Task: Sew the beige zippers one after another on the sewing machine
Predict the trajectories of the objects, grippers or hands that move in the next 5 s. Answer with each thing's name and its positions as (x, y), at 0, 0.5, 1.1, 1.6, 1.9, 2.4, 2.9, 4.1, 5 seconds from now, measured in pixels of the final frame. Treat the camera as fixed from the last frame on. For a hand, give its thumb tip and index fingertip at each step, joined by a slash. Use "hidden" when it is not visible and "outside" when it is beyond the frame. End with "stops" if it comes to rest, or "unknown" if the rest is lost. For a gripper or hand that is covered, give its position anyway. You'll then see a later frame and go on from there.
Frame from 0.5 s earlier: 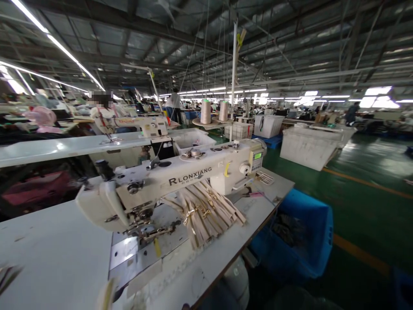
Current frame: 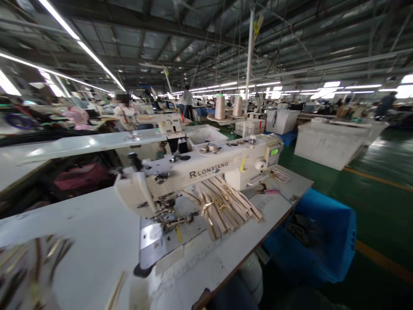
beige zipper with gold teeth: hidden (106, 298) (155, 244) (154, 245) (155, 244) (157, 236) (160, 235) (159, 239) (156, 238)

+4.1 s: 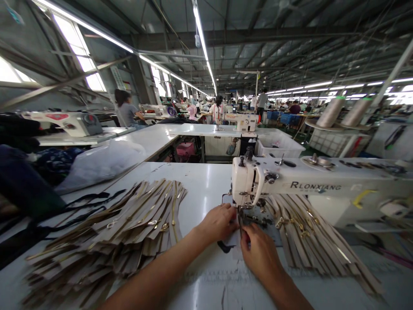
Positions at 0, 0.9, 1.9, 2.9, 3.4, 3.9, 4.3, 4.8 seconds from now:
beige zipper with gold teeth: (237, 222) (237, 221) (238, 218) (237, 212) (235, 210) (229, 202) (222, 207) (221, 215)
left hand: (236, 224)/(236, 219) (238, 239)/(244, 238) (239, 238)/(243, 239) (237, 227)/(241, 215) (237, 228)/(241, 213) (228, 228)/(234, 217) (222, 233)/(233, 234) (225, 240)/(230, 245)
right hand: (248, 235)/(241, 233) (248, 245)/(245, 249) (249, 241)/(252, 252) (247, 232)/(242, 225) (247, 233)/(243, 229) (249, 231)/(243, 229) stops

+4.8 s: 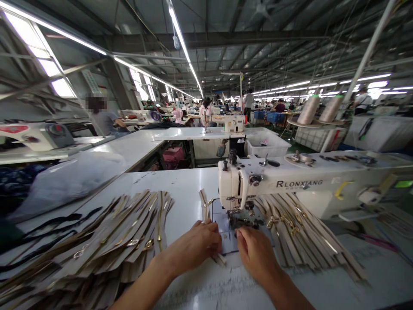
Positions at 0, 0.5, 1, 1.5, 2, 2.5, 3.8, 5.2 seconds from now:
beige zipper with gold teeth: (210, 224) (244, 266) (242, 273) (242, 275) (242, 275) (243, 277) (240, 273) (238, 266)
left hand: (215, 251)/(221, 256) (237, 236)/(233, 238) (230, 235)/(233, 236) (231, 238)/(236, 237) (231, 239)/(238, 235) (231, 239)/(238, 234) (229, 233)/(234, 232) (230, 234)/(235, 234)
right hand: (241, 234)/(235, 237) (245, 228)/(238, 228) (240, 238)/(236, 240) (240, 238)/(236, 240) (240, 238)/(237, 241) (240, 238)/(237, 242) (238, 236)/(234, 236) (245, 252)/(236, 248)

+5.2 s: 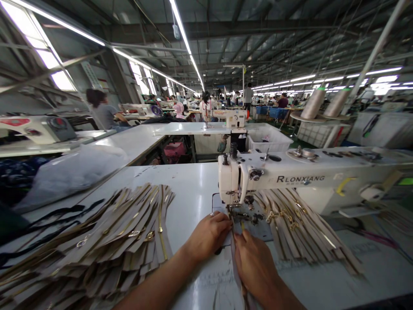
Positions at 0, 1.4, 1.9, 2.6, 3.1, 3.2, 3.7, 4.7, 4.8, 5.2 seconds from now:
beige zipper with gold teeth: (236, 258) (233, 249) (233, 245) (148, 194) (83, 223) hidden hidden hidden hidden hidden
beige zipper with gold teeth: hidden hidden hidden hidden hidden hidden hidden (294, 221) (295, 221) (309, 226)
left hand: (229, 227)/(234, 228) (227, 224)/(233, 226) (228, 224)/(232, 226) (146, 195)/(154, 194) (99, 207)/(101, 207) (120, 199)/(121, 199) (242, 240)/(238, 246) (240, 243)/(237, 249) (240, 242)/(237, 249) (242, 245)/(240, 250)
right hand: (243, 245)/(235, 241) (237, 232)/(233, 221) (236, 230)/(233, 225) (233, 238)/(225, 232) (233, 238)/(225, 232) (234, 237)/(225, 233) (276, 216)/(277, 213) (304, 246)/(304, 243) (309, 244)/(306, 248) (332, 236)/(323, 236)

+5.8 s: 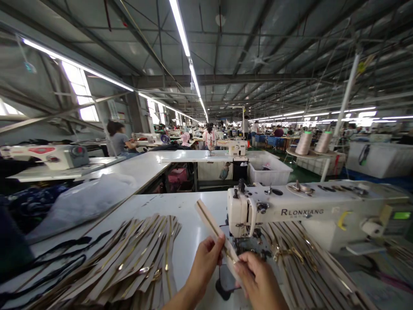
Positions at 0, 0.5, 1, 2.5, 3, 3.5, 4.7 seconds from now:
beige zipper with gold teeth: (223, 242) (231, 251) (220, 260) (232, 257) (233, 256) (234, 254) (238, 260)
left hand: (227, 235)/(227, 249) (235, 247)/(236, 256) (220, 231)/(219, 241) (234, 260)/(239, 260) (234, 258)/(240, 257) (236, 249)/(236, 257) (238, 255)/(234, 257)
right hand: (239, 260)/(235, 268) (233, 261)/(230, 268) (224, 278)/(231, 298) (249, 276)/(240, 272) (255, 282)/(243, 281) (250, 278)/(238, 269) (249, 276)/(240, 270)

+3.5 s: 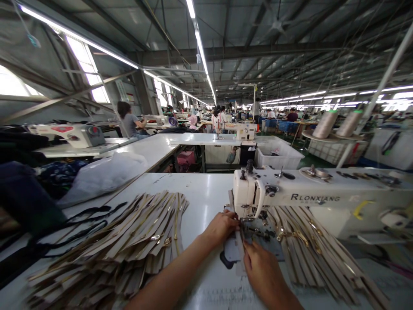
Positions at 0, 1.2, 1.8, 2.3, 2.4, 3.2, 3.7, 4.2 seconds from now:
beige zipper with gold teeth: (237, 231) (241, 236) (242, 240) (243, 240) (242, 240) (241, 226) (240, 223) (238, 220)
left hand: (239, 227)/(239, 234) (241, 232)/(237, 233) (240, 246)/(247, 243) (240, 245)/(248, 246) (240, 245)/(247, 246) (242, 242)/(244, 238) (240, 233)/(240, 229) (239, 231)/(237, 226)
right hand: (251, 252)/(241, 244) (251, 251)/(243, 245) (253, 256)/(248, 256) (251, 258)/(250, 262) (252, 257)/(250, 262) (249, 251)/(244, 246) (248, 250)/(245, 239) (248, 251)/(243, 244)

